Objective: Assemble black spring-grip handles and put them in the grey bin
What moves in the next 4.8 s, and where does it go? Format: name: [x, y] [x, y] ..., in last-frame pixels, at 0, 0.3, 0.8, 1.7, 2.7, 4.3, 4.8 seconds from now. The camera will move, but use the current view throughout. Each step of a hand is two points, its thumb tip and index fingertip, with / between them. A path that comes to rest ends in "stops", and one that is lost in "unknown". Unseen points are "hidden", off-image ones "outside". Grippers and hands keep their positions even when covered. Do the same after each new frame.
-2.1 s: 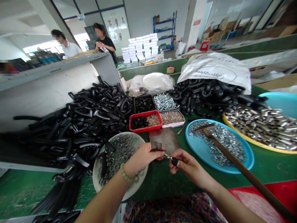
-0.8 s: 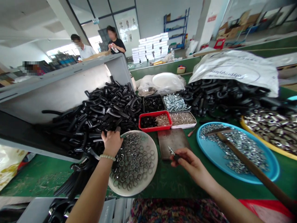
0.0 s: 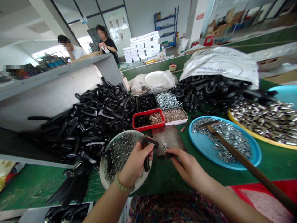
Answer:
black adjustment knob with screw: [169, 155] [173, 155] [180, 160] hidden hidden hidden hidden
black grip handle with slotted head: [147, 152] [157, 155] [167, 155] [168, 144] [168, 141] [168, 141] [165, 135]
wooden-handled hammer: [241, 159] [241, 159] [241, 159] [241, 159] [241, 159] [219, 151] [242, 151]
left hand: [152, 143]/[148, 138] [165, 144]/[159, 140] [180, 163]/[172, 153] [170, 146]/[171, 137] [168, 146]/[167, 134] [168, 145]/[170, 135] [163, 125]/[161, 122]
right hand: [172, 159]/[166, 154] [177, 158]/[170, 153] [184, 160]/[180, 151] [155, 116]/[154, 118] [170, 135]/[171, 136] [198, 136]/[194, 128] [256, 121]/[258, 123]

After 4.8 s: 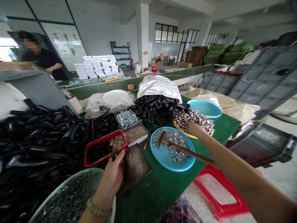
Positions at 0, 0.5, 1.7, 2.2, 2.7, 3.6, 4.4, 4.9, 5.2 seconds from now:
black grip handle with slotted head: [125, 165] [126, 172] [146, 191] [140, 191] [136, 173] [127, 168] [125, 203] [127, 211] [129, 203]
black grip handle with curved hook: hidden hidden hidden hidden hidden hidden [144, 181] [150, 201] [144, 200]
silver coil spring: hidden hidden hidden [192, 122] [160, 137] [122, 155] [124, 171] [127, 172] [127, 170]
left hand: [122, 153]/[121, 148] [130, 168]/[119, 155] [153, 197]/[147, 172] [149, 193]/[143, 171] [145, 175]/[134, 156] [127, 159]/[128, 158] [126, 175]/[129, 172] [129, 180]/[128, 183] [129, 178]/[128, 182]
right hand: [187, 126]/[188, 127] [194, 120]/[195, 119] [188, 127]/[190, 127] [190, 122]/[193, 122] [166, 137]/[167, 134] [158, 115]/[156, 116] [135, 161]/[135, 168] [126, 166]/[133, 177] [128, 165]/[132, 177]

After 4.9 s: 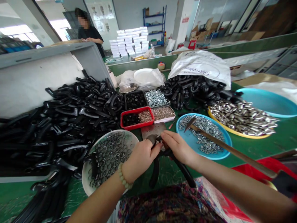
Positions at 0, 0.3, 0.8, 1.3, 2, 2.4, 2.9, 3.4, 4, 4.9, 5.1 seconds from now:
black grip handle with slotted head: [155, 165] [157, 161] [150, 137] [150, 135] [156, 140] [157, 143] [157, 143] [156, 142] [152, 137] [153, 143] [153, 143]
black grip handle with curved hook: [180, 165] [173, 163] [159, 135] [154, 144] [159, 135] [161, 136] [160, 135] [158, 135] [163, 145] stops
silver coil spring: [159, 139] [157, 138] [160, 137] [162, 137] [162, 138] [162, 139] [163, 139] [162, 138] [159, 132] [156, 133] [156, 133]
wooden-handled hammer: [223, 145] [223, 145] [223, 145] [223, 145] [223, 145] [222, 146] [204, 150] [187, 143] [223, 136] stops
left hand: [160, 145]/[157, 147] [159, 144]/[156, 147] [158, 142]/[160, 140] [144, 114]/[145, 115] [153, 135]/[155, 133] [156, 135]/[157, 136] [154, 145]/[157, 137] [153, 145]/[153, 133] [154, 139]/[153, 143] [160, 108]/[159, 111] [159, 107]/[159, 109]
right hand: [160, 133]/[165, 144] [162, 133]/[163, 144] [146, 114]/[146, 116] [164, 129]/[165, 131] [168, 135]/[165, 134] [201, 134]/[201, 131] [181, 140]/[175, 132] [175, 138]/[169, 131] [170, 115]/[170, 114] [165, 120]/[164, 121] [162, 128]/[160, 128]

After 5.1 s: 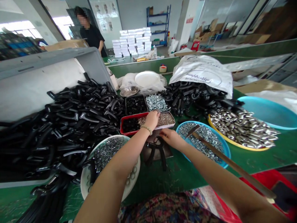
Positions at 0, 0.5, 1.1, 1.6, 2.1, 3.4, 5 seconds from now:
wooden-handled hammer: [222, 156] [222, 156] [222, 156] [222, 156] [222, 156] [186, 166] [196, 168]
left hand: [159, 114]/[159, 116] [151, 145]/[152, 145] [153, 146]/[152, 147] [157, 147]/[155, 146] [156, 154]/[157, 152] [150, 132]/[148, 129] [160, 147]/[159, 146]
right hand: [161, 136]/[160, 137] [158, 139]/[158, 140] [174, 168]/[168, 164] [193, 172]/[198, 177] [204, 147]/[205, 141] [173, 151]/[167, 144] [186, 152]/[181, 146]

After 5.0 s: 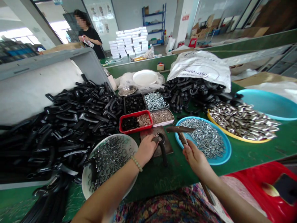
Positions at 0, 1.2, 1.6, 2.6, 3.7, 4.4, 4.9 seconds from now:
black grip handle with slotted head: [155, 144] [152, 148] [152, 148] [168, 138] [35, 207] hidden hidden
black grip handle with curved hook: [164, 151] [163, 151] [162, 147] [174, 139] [42, 211] hidden hidden
wooden-handled hammer: [194, 160] [216, 146] [219, 152] stops
black adjustment knob: hidden hidden hidden hidden hidden [135, 104] [150, 136]
silver screw: hidden hidden hidden hidden hidden [165, 116] [153, 134]
left hand: [159, 143]/[159, 141] [138, 122]/[137, 122] [139, 119]/[140, 120] [150, 152]/[152, 148] [78, 154]/[77, 154] [141, 108]/[141, 107] [156, 140]/[153, 131]
right hand: [185, 146]/[180, 141] [202, 137]/[201, 128] [163, 150]/[167, 150] [171, 148]/[168, 139] [158, 106]/[156, 106] [164, 117]/[163, 115] [156, 141]/[151, 135]

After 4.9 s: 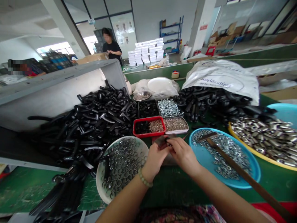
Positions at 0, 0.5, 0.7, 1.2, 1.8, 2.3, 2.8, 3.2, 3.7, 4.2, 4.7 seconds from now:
black adjustment knob: [166, 142] [167, 161] [164, 163] [171, 171] [234, 164] [205, 166] [193, 165] [191, 159] [186, 156] [190, 155] [187, 164]
silver screw: [168, 141] [171, 157] [169, 159] [164, 163] [231, 154] [199, 157] [187, 160] [185, 155] [180, 149] [185, 148] [182, 157]
black grip handle with slotted head: hidden hidden hidden hidden hidden hidden hidden hidden hidden [129, 111] [153, 164]
left hand: [172, 147]/[169, 137] [169, 162]/[170, 158] [160, 161]/[159, 155] [159, 153]/[157, 151] [211, 148]/[211, 151] [195, 149]/[191, 148] [180, 157]/[182, 158] [175, 151]/[184, 152] [132, 113]/[128, 111] [131, 107]/[130, 105] [172, 143]/[175, 140]
right hand: [171, 149]/[166, 141] [171, 153]/[172, 156] [168, 162]/[166, 161] [175, 174]/[167, 168] [239, 168]/[233, 160] [208, 169]/[201, 162] [195, 165]/[188, 162] [193, 160]/[188, 157] [190, 156]/[185, 153] [192, 156]/[188, 152] [192, 168]/[182, 162]

